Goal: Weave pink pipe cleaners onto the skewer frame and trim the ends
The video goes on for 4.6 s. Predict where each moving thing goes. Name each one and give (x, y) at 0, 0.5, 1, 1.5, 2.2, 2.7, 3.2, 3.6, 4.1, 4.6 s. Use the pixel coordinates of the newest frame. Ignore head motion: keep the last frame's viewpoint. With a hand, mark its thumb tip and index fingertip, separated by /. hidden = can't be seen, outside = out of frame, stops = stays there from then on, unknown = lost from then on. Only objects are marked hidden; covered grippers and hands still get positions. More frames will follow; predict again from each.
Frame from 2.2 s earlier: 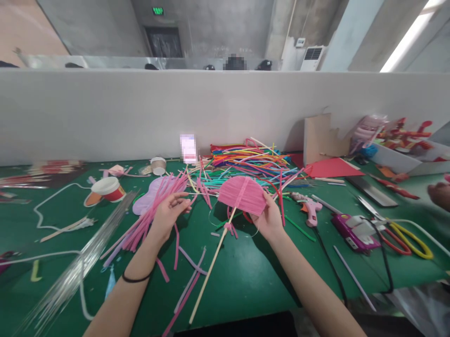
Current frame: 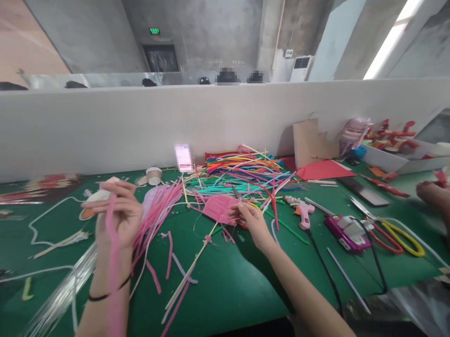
pink woven fan on skewer frame: (221, 211) (221, 211) (223, 211) (226, 225) (231, 246) (217, 211) (213, 212) stops
long pink pipe cleaner: (114, 257) (224, 231) (224, 196) (225, 198) (230, 214) (234, 196) (244, 213) (243, 217) (239, 219) (237, 221)
left hand: (129, 187)/(123, 186) (202, 203)/(205, 204) (211, 201)/(209, 201) (217, 206)/(213, 203) (220, 228)/(221, 213) (202, 204)/(202, 207) (198, 213)/(195, 210) (204, 223)/(205, 220) (209, 231)/(210, 229) (208, 231)/(208, 231)
right hand: (238, 204)/(231, 209) (222, 228)/(217, 219) (238, 210)/(238, 210) (236, 209)/(242, 205) (227, 225)/(224, 222) (251, 199)/(247, 196) (245, 213)/(236, 212) (240, 217)/(233, 214) (234, 220)/(232, 220) (233, 222)/(229, 219)

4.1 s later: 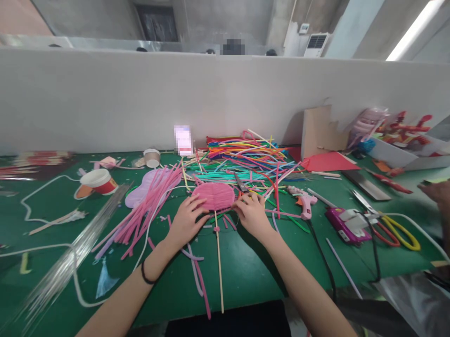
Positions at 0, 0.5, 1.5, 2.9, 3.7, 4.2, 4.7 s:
long pink pipe cleaner: (240, 206) (238, 208) (228, 215) (227, 211) (230, 216) (236, 202) (223, 203)
left hand: (209, 216)/(210, 214) (208, 216)/(208, 217) (189, 208)/(183, 213) (201, 203)/(203, 200) (203, 224)/(207, 213) (209, 223)/(212, 220) (210, 226)/(212, 222)
right hand: (235, 207)/(232, 207) (233, 209)/(230, 206) (228, 215)/(228, 217) (222, 209)/(222, 210) (232, 210)/(238, 220) (230, 211)/(229, 207) (217, 217)/(220, 217)

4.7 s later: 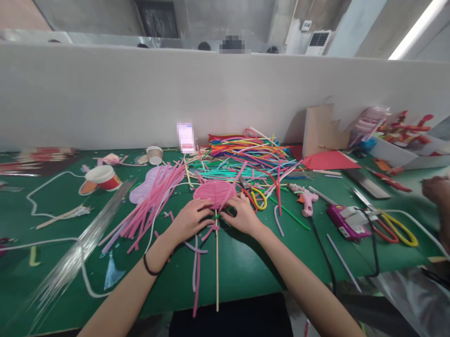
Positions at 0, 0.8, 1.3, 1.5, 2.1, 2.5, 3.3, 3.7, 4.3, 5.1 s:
long pink pipe cleaner: (226, 199) (233, 204) (235, 199) (235, 199) (235, 203) (226, 198) (219, 199) (221, 188) (214, 185) (197, 200)
left hand: (213, 221)/(215, 218) (200, 217)/(211, 215) (191, 215)/(203, 213) (195, 219)/(203, 217) (211, 209)/(213, 207) (212, 213)/(215, 207) (211, 208)/(213, 210) (213, 208)/(214, 208) (216, 208)/(215, 202) (206, 201)/(206, 201)
right hand: (221, 213)/(223, 213) (221, 210)/(223, 212) (224, 205)/(226, 208) (225, 205)/(226, 208) (222, 208)/(222, 210) (221, 205)/(216, 201) (218, 207)/(216, 206) (218, 204)/(215, 199) (215, 202)/(215, 205) (222, 194)/(227, 196)

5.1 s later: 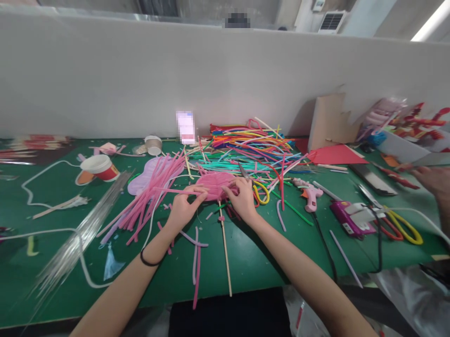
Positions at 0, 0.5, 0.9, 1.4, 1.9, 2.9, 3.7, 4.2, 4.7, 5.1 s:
pink woven fan on skewer frame: (216, 187) (218, 177) (217, 175) (209, 176) (206, 179) (207, 179) (205, 180) (203, 176) stops
long pink pipe cleaner: (197, 193) (197, 190) (196, 189) (184, 195) (179, 199) (178, 199) (175, 200) (175, 200) (176, 203) (173, 204)
left hand: (206, 194)/(207, 194) (201, 190)/(199, 194) (200, 188)/(196, 192) (206, 189)/(204, 182) stops
right hand: (223, 187)/(228, 190) (237, 180)/(240, 184) (239, 179)/(241, 185) (233, 183)/(236, 186) (228, 191)/(225, 193) (233, 191)/(229, 186) (225, 198)/(220, 190) (221, 193)/(221, 188) stops

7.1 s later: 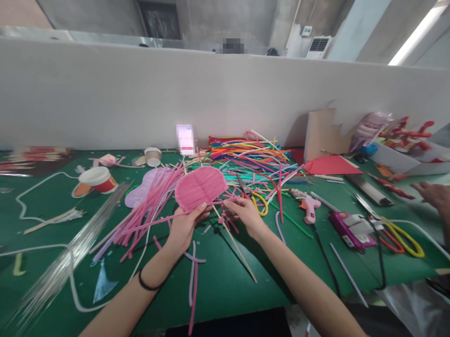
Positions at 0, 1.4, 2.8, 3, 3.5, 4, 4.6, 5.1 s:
pink woven fan on skewer frame: (202, 189) (207, 191) (207, 229) (206, 226) (205, 226) (204, 226) (196, 216) (207, 223)
long pink pipe cleaner: (172, 217) (178, 225) (236, 218) (233, 215) (218, 211) (216, 205) (212, 198) (213, 203)
left hand: (208, 205)/(205, 199) (212, 216)/(212, 198) (202, 204)/(203, 201) (200, 201)/(200, 201) (198, 201)/(197, 202) (194, 200)/(192, 202) (182, 195)/(180, 196) (193, 200)/(191, 201)
right hand: (224, 202)/(224, 205) (235, 191)/(236, 189) (230, 211)/(234, 212) (245, 221)/(247, 224) (228, 213)/(218, 208) (235, 203)/(234, 189) (239, 208)/(239, 211) (222, 211)/(222, 209)

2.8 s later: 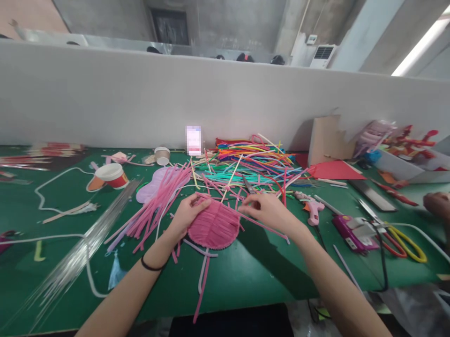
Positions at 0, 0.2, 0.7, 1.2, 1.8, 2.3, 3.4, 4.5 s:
pink woven fan on skewer frame: (214, 225) (214, 222) (213, 221) (212, 222) (204, 212) (215, 219) (221, 216) (221, 210)
long pink pipe cleaner: (243, 215) (240, 213) (226, 209) (224, 202) (220, 196) (221, 200) (216, 198) (215, 197)
left hand: (211, 201)/(211, 198) (209, 198)/(208, 199) (207, 198)/(205, 199) (203, 197)/(201, 199) (193, 191)/(190, 193) (203, 197)/(201, 198) (202, 198)/(198, 201) (206, 199)/(201, 200)
right hand: (238, 208)/(241, 209) (251, 219)/(252, 222) (235, 210)/(226, 205) (242, 201)/(241, 188) (246, 206)/(245, 209) (230, 207)/(229, 207) (237, 197)/(232, 200) (235, 193)/(233, 194)

